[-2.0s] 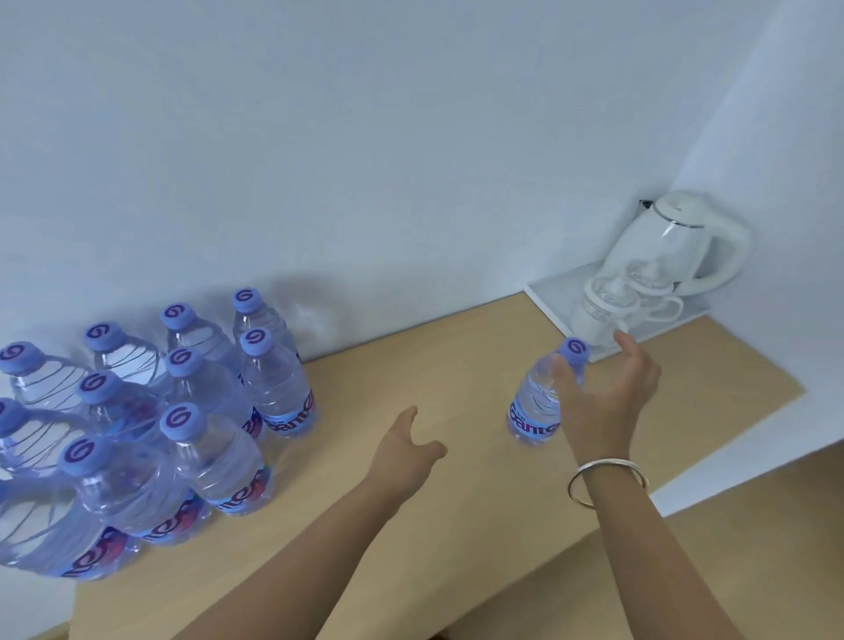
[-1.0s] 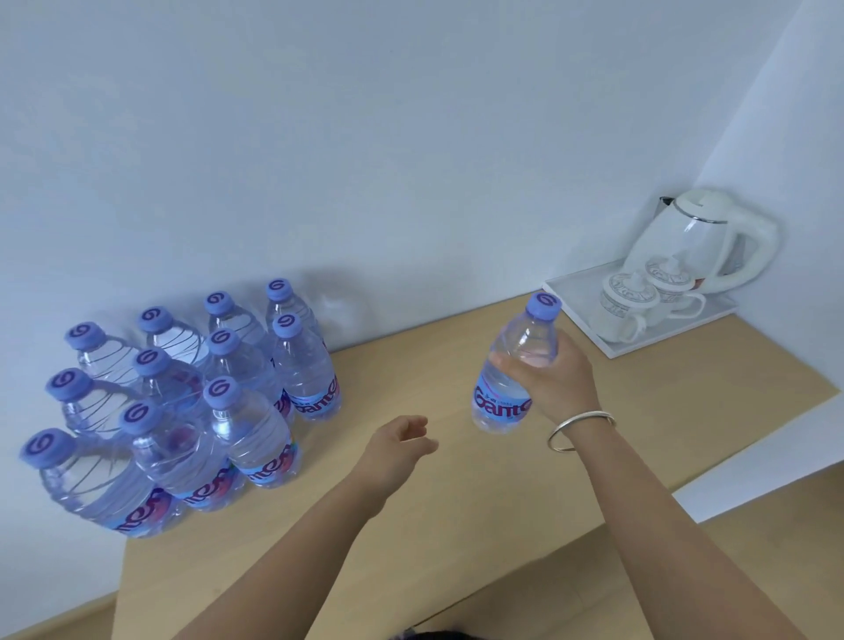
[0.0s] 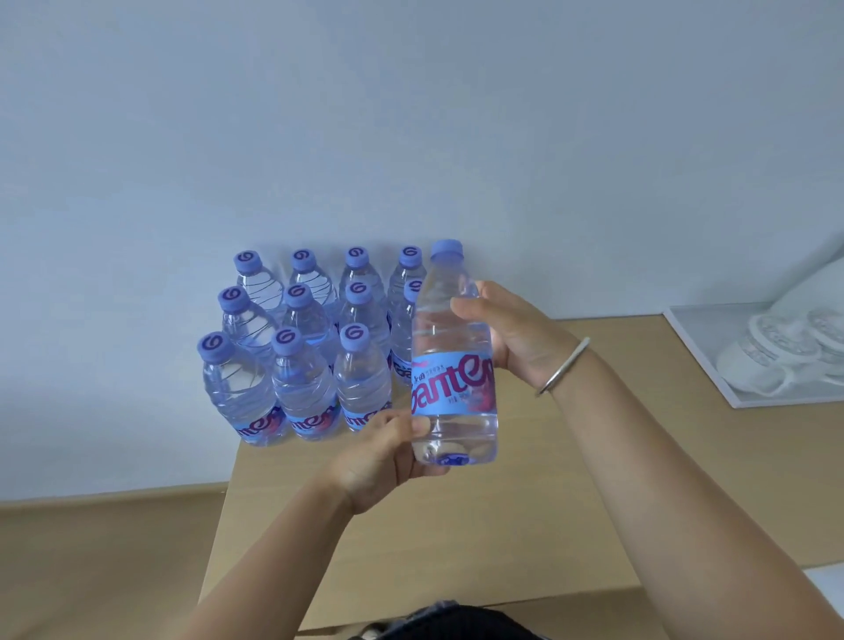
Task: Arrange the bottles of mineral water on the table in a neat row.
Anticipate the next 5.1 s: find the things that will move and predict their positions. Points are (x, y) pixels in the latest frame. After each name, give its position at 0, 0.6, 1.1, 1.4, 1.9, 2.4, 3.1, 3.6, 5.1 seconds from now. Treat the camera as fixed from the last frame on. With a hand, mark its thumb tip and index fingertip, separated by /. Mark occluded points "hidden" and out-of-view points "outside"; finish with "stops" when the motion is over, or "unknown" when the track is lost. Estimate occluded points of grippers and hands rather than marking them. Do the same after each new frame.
clear water bottle with blue cap and label: (452, 360) (438, 370) (422, 374) (417, 372) (418, 376) (417, 379) (419, 378) stops
left hand: (445, 447)/(464, 425) (453, 443)/(437, 408) (436, 460)/(400, 419) (445, 459)/(424, 425) (439, 448)/(419, 412) (256, 409)/(178, 385) (283, 398)/(227, 370) (260, 385)/(226, 374) (328, 358)/(304, 305)
right hand: (443, 305)/(434, 305) (438, 352)/(432, 320) (418, 384)/(412, 346) (418, 378)/(410, 344) (414, 383)/(417, 335) (406, 392)/(428, 349) (398, 394)/(415, 358) (400, 394)/(418, 357) (389, 373)/(412, 303)

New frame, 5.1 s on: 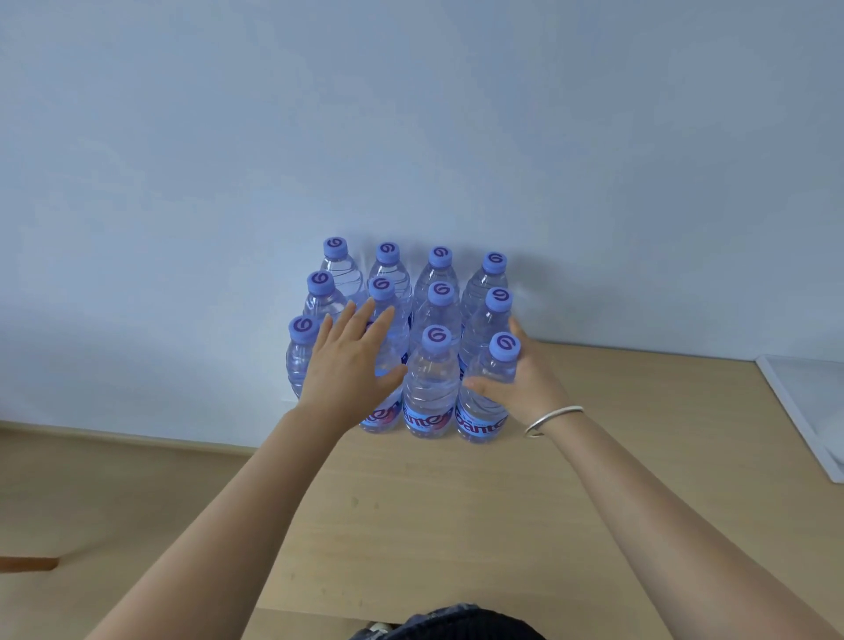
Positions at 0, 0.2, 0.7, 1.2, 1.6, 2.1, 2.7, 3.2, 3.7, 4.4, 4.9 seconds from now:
left hand: (403, 356)/(387, 300) (460, 385)/(449, 333) (529, 389)/(480, 330) (535, 350)/(489, 310) (540, 350)/(500, 310) (387, 372)/(366, 323) (286, 320)/(306, 332) (302, 332)/(332, 339) (312, 332)/(339, 341) (320, 281)/(347, 299) (310, 286)/(334, 299)
right hand: (460, 381)/(491, 313) (480, 383)/(498, 319) (509, 285)/(513, 282) (499, 276)/(501, 276) (499, 279)/(501, 274) (502, 255)/(499, 251) (398, 245)/(391, 265) (318, 257)/(325, 275) (317, 251)/(331, 273) (333, 229)/(349, 257) (329, 227)/(349, 252)

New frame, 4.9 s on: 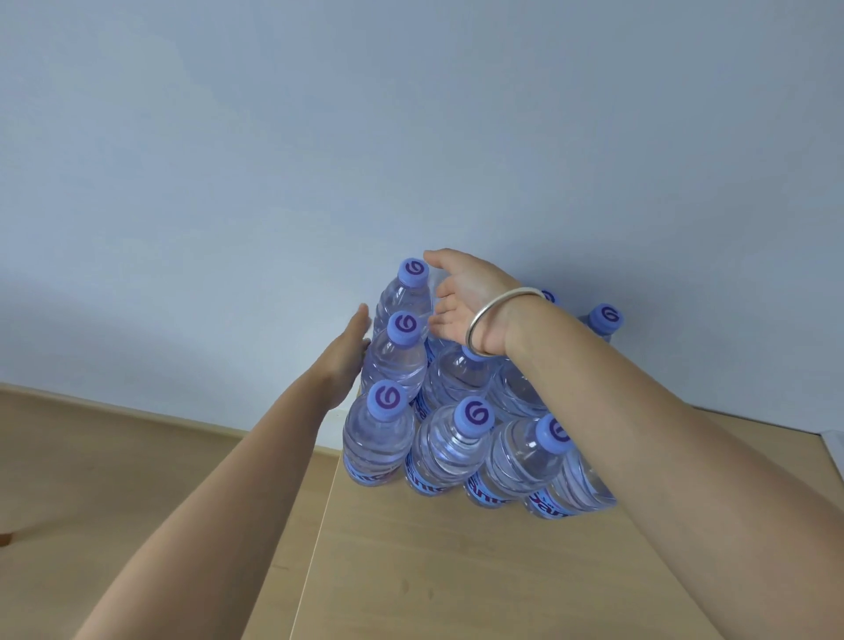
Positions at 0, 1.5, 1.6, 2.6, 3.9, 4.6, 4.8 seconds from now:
left hand: (363, 304)/(381, 316) (331, 336)/(341, 339) (345, 320)/(352, 327) (387, 287)/(417, 306) (391, 302)/(419, 301) (375, 286)/(408, 324) (322, 322)/(333, 334)
right hand: (419, 251)/(425, 276) (525, 421)/(503, 421) (619, 398)/(576, 395) (605, 332)/(564, 361) (602, 337)/(556, 355) (618, 342)/(562, 356) (641, 381)/(608, 386)

